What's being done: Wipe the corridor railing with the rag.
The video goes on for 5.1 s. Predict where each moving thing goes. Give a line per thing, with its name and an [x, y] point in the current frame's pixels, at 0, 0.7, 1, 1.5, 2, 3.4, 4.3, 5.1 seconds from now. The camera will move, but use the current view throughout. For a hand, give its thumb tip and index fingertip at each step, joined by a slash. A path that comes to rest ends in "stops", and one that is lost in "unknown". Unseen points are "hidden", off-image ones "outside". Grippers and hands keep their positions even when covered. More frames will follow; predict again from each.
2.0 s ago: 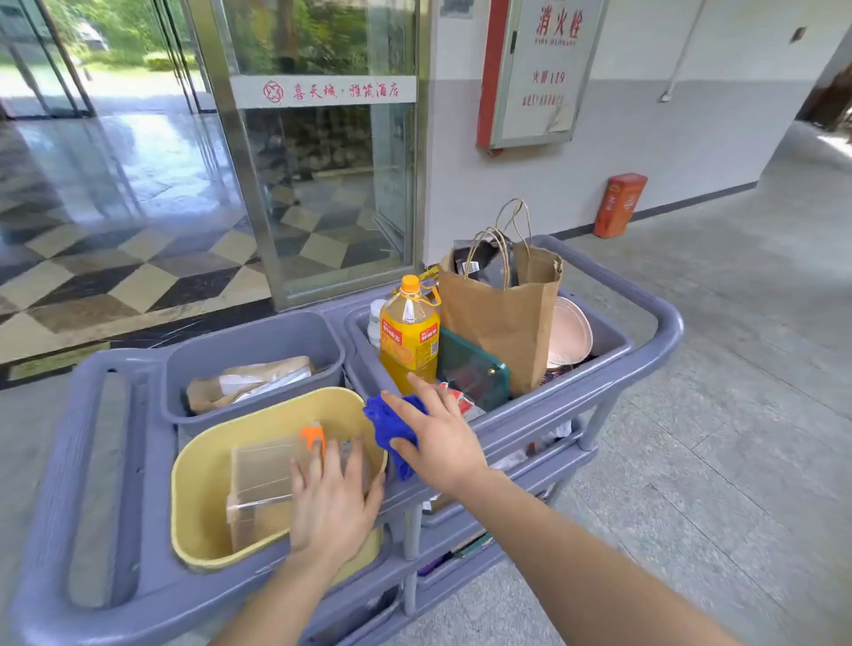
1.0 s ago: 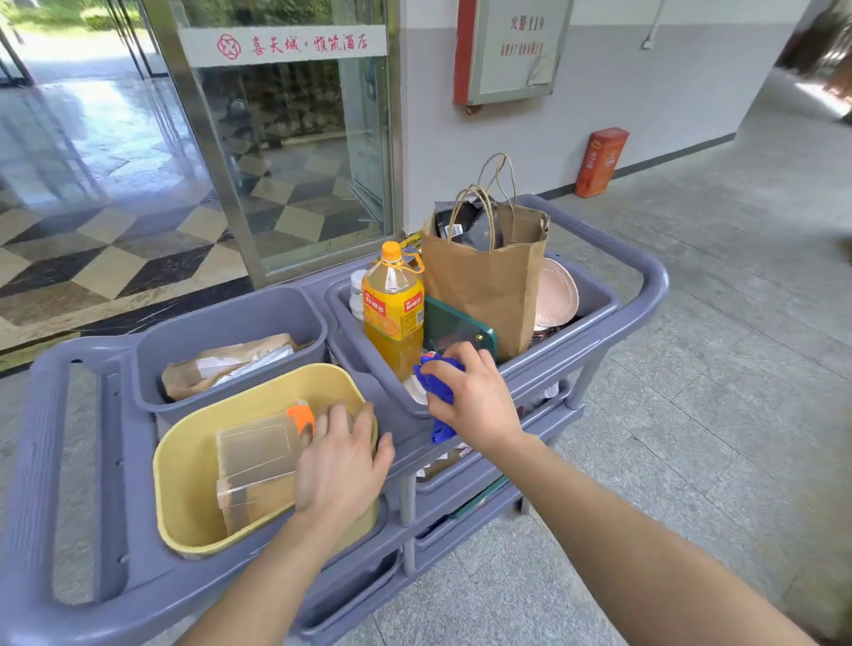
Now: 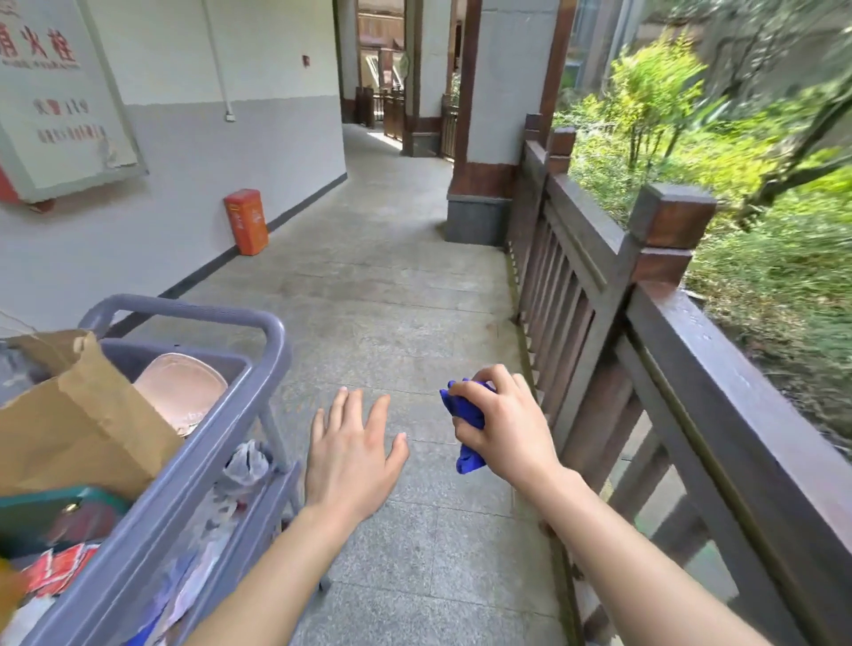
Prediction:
blue rag: [467, 420] [795, 567] outside hidden hidden hidden outside outside
left hand: [400, 432]/[379, 404] [660, 484]/[659, 451] outside outside outside outside outside [811, 440]/[819, 435]
right hand: [463, 421]/[455, 395] [782, 555]/[808, 526] outside unknown

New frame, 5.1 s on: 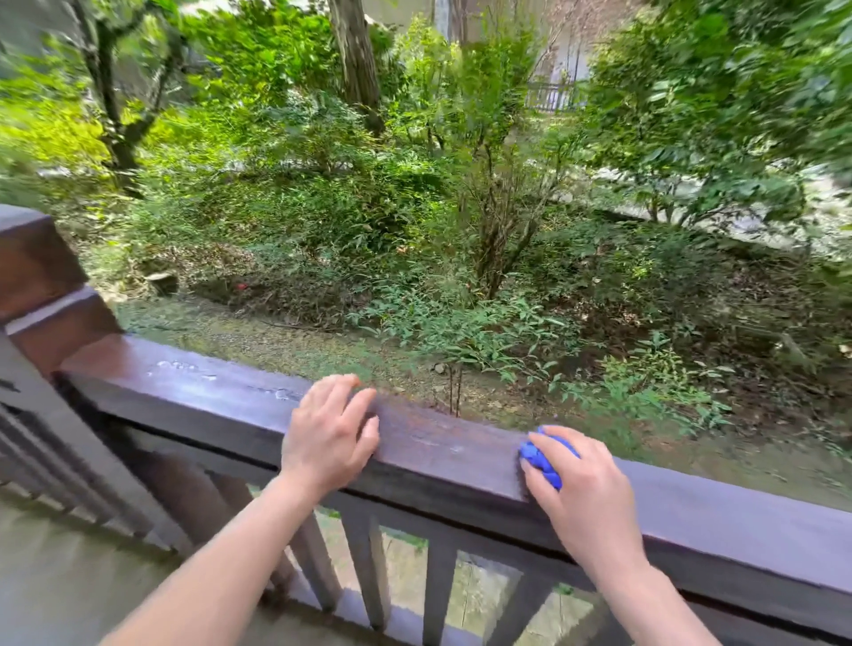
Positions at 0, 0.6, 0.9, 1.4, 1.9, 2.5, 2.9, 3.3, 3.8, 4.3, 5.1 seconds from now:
blue rag: [541, 459] [485, 452] [444, 455] [461, 433] [381, 431] [362, 412] [292, 408] [276, 386] [217, 393] [307, 397] [208, 371]
left hand: [368, 417]/[363, 400] [370, 419]/[362, 415] [368, 419]/[360, 415] [365, 417]/[362, 410] [266, 414]/[271, 400] [242, 402]/[250, 380] [245, 405]/[249, 384] [222, 401]/[228, 379] [18, 234]/[10, 219] [4, 228]/[9, 213] outside/[6, 214]
right hand: [529, 468]/[535, 446] [478, 469]/[479, 441] [438, 471]/[441, 443] [457, 441]/[459, 417] [374, 454]/[378, 421] [349, 417]/[368, 401] [286, 424]/[293, 396] [266, 406]/[275, 378] [211, 415]/[215, 386] [298, 389]/[313, 381] [203, 375]/[214, 357]

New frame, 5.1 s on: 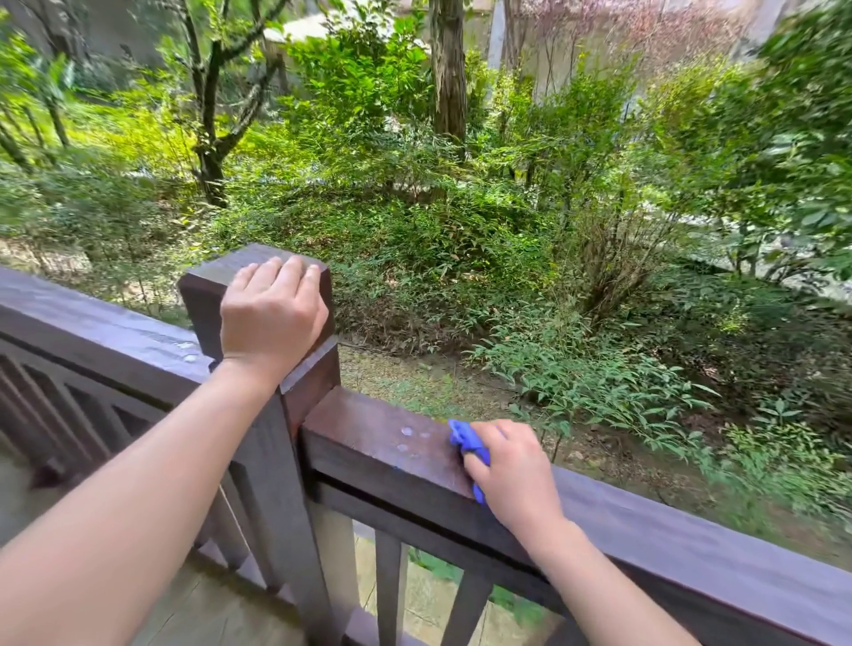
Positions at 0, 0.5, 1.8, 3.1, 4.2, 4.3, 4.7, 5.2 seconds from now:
blue rag: [470, 450] [449, 467] [328, 404] [376, 415] [109, 341] [116, 344] [190, 356] [194, 347]
left hand: [307, 280]/[308, 266] [308, 279]/[310, 268] [306, 280]/[310, 269] [294, 320]/[291, 283] [8, 349]/[17, 315] [41, 351]/[45, 318] [116, 328]/[128, 322] [128, 338]/[138, 325]
right hand: [470, 457]/[470, 433] [439, 508]/[438, 472] [326, 419]/[331, 418] [377, 407]/[383, 407] [101, 341]/[105, 326] [108, 349]/[118, 335] [189, 361]/[195, 347] [187, 340]/[209, 340]

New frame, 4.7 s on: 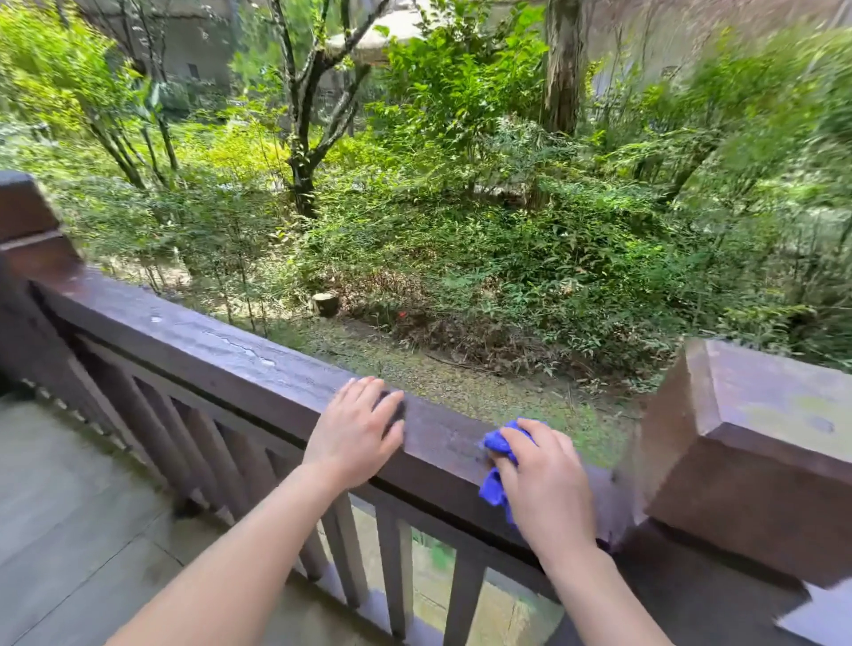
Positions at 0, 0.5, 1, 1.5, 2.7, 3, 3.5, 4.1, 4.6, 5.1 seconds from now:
blue rag: [501, 462] [490, 445] [461, 450] [512, 462] [364, 401] [332, 387] [333, 388] [278, 375] [269, 364] [225, 342]
left hand: [399, 421]/[392, 404] [398, 427]/[395, 403] [397, 424]/[395, 401] [399, 425]/[394, 403] [304, 405]/[312, 388] [207, 333]/[212, 323] [206, 336]/[215, 331] [206, 340]/[216, 333] stops
right hand: [501, 470]/[504, 450] [484, 436]/[502, 433] [445, 465]/[457, 443] [508, 465]/[515, 444] [360, 404]/[367, 384] [327, 393]/[330, 374] [333, 381]/[341, 369] [273, 391]/[279, 366] [266, 364]/[274, 346] [215, 352]/[229, 338]

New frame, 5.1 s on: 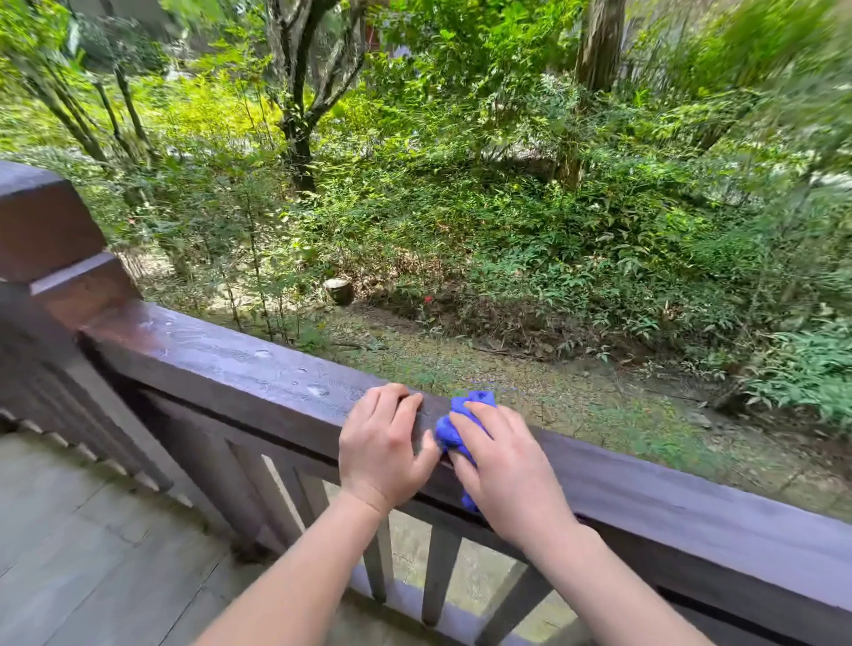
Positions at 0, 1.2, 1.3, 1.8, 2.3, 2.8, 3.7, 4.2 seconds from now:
blue rag: [462, 433] [388, 414] [377, 407] [307, 396] [322, 356] [270, 378] [221, 355] [188, 354]
left hand: [425, 433]/[415, 405] [235, 357]/[243, 348] [236, 356]/[241, 349] [234, 358]/[241, 352] [231, 357]/[241, 353] [232, 357]/[237, 354] [82, 269]/[87, 248] [15, 198]/[1, 181]
right hand: [458, 453]/[459, 422] [386, 403]/[395, 386] [376, 391]/[385, 377] [299, 411]/[304, 387] [310, 372]/[324, 341] [255, 396]/[264, 377] [210, 354]/[220, 344] [171, 373]/[188, 349]

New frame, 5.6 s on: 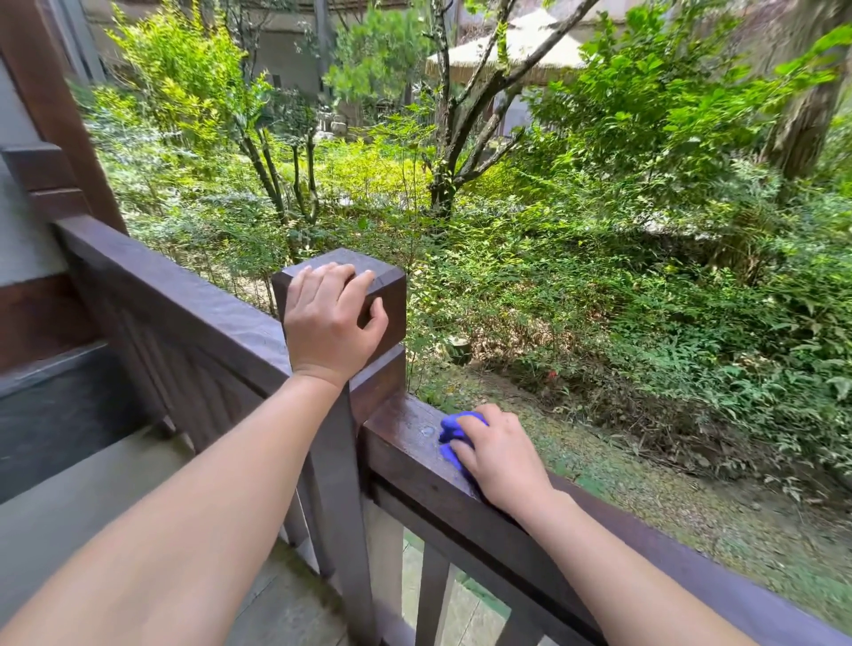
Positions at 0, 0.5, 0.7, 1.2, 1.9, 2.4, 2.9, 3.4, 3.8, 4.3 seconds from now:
blue rag: [455, 434] [445, 444] [413, 411] [378, 418] [395, 425] [426, 458] [569, 524] outside outside hidden
left hand: [367, 291]/[363, 274] [366, 291]/[363, 275] [366, 291]/[362, 274] [365, 290]/[361, 273] [365, 292]/[363, 275] [365, 290]/[363, 274] [381, 338]/[377, 294] [655, 531]/[658, 459] outside unknown
right hand: [455, 436]/[462, 425] [439, 467]/[441, 433] [409, 426]/[416, 411] [384, 420]/[392, 414] [405, 406]/[409, 399] [443, 450]/[431, 438] [581, 509]/[567, 466] [830, 638]/[808, 602] outside unknown

